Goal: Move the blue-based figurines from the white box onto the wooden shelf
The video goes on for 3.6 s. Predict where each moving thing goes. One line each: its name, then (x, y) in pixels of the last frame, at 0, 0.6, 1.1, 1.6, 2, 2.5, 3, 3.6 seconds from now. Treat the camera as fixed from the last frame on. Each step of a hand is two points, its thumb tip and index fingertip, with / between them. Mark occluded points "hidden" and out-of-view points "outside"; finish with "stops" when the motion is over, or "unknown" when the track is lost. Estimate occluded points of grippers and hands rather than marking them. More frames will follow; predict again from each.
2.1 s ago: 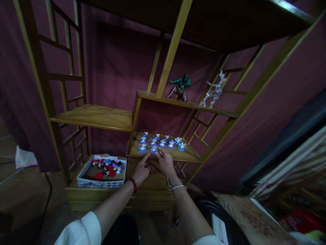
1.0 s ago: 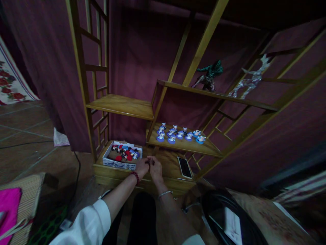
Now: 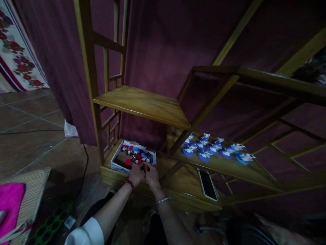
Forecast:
left hand: (143, 169)/(147, 168) (138, 165)/(141, 165) (130, 164)/(132, 164) (130, 162)/(132, 163) (131, 161)/(132, 161) (134, 162)/(136, 161) stops
right hand: (146, 166)/(141, 163) (144, 165)/(139, 161) (144, 168)/(139, 167) (141, 166)/(138, 163) (140, 165)/(136, 164) (142, 162)/(138, 160) (143, 162)/(140, 157) (144, 160)/(140, 156)

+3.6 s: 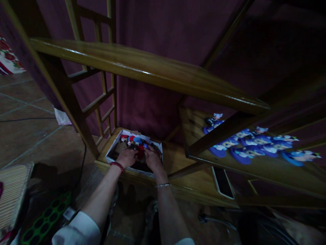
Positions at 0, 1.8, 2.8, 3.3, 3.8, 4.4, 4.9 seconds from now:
blue and white figurine: hidden hidden (145, 153) (149, 156) (147, 159) (152, 156) (146, 164)
left hand: (136, 157)/(139, 154) (128, 152)/(132, 149) (130, 148)/(134, 143) (133, 148)/(137, 142) (136, 147)/(140, 141) (138, 149)/(141, 144) (149, 152)/(152, 150)

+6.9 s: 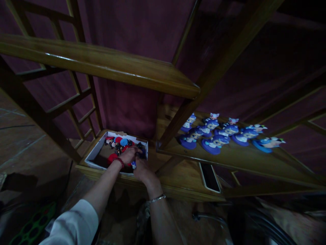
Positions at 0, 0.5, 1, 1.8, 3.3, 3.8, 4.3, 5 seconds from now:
blue and white figurine: (133, 164) (134, 164) (135, 160) (134, 149) (135, 144) stops
round blue figurine base: hidden hidden (137, 149) (131, 146) (127, 144) stops
left hand: (136, 155)/(142, 154) (138, 156)/(143, 153) (133, 149)/(136, 148) (128, 149)/(129, 146) (127, 147)/(131, 139) stops
right hand: (136, 170)/(133, 160) (137, 170)/(134, 159) (136, 164)/(133, 159) (132, 153)/(133, 148) (134, 147)/(136, 140) stops

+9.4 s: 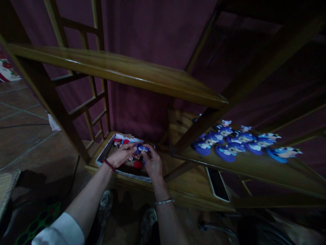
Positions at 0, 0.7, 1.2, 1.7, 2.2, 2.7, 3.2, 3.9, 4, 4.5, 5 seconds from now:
blue and white figurine: (143, 149) (142, 151) (140, 151) (142, 156) (143, 178) (142, 202) (139, 236) hidden hidden hidden hidden
round blue figurine base: (138, 150) (136, 151) (136, 153) (136, 158) (137, 181) (132, 209) outside hidden hidden hidden hidden
left hand: (139, 149)/(142, 145) (137, 147)/(138, 152) (136, 146)/(138, 154) (137, 152)/(138, 158) (135, 169)/(140, 179) (127, 192)/(138, 195) (124, 221)/(133, 221) unknown
right hand: (144, 152)/(143, 146) (142, 152)/(140, 147) (141, 153)/(139, 147) (142, 158)/(139, 152) (145, 179)/(139, 168) (139, 210)/(139, 192) outside/(132, 212) unknown

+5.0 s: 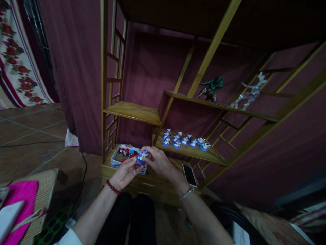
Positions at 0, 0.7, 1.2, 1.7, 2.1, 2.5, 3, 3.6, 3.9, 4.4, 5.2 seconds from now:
blue and white figurine: (143, 157) (144, 155) (146, 156) (148, 157) (152, 159) (156, 160) (154, 160) (153, 160) (153, 159) (154, 158) (163, 159)
round blue figurine base: (141, 161) (142, 159) (144, 160) (146, 162) (150, 162) (154, 164) (152, 164) (152, 165) (152, 165) (152, 163) (161, 164)
left hand: (138, 159)/(141, 157) (140, 159)/(143, 157) (142, 159)/(145, 157) (143, 160)/(145, 159) (147, 160)/(149, 158) (153, 166)/(156, 162) (151, 166)/(152, 161) (150, 165)/(152, 162) (150, 165)/(152, 161) (150, 164)/(152, 159) (159, 166)/(158, 160)
right hand: (143, 158)/(140, 153) (145, 157)/(142, 152) (147, 157)/(144, 152) (149, 159)/(145, 154) (153, 160)/(150, 154) (158, 162)/(154, 155) (156, 163)/(152, 156) (155, 162)/(150, 156) (154, 161)/(150, 154) (157, 163)/(154, 149) (164, 164)/(163, 153)

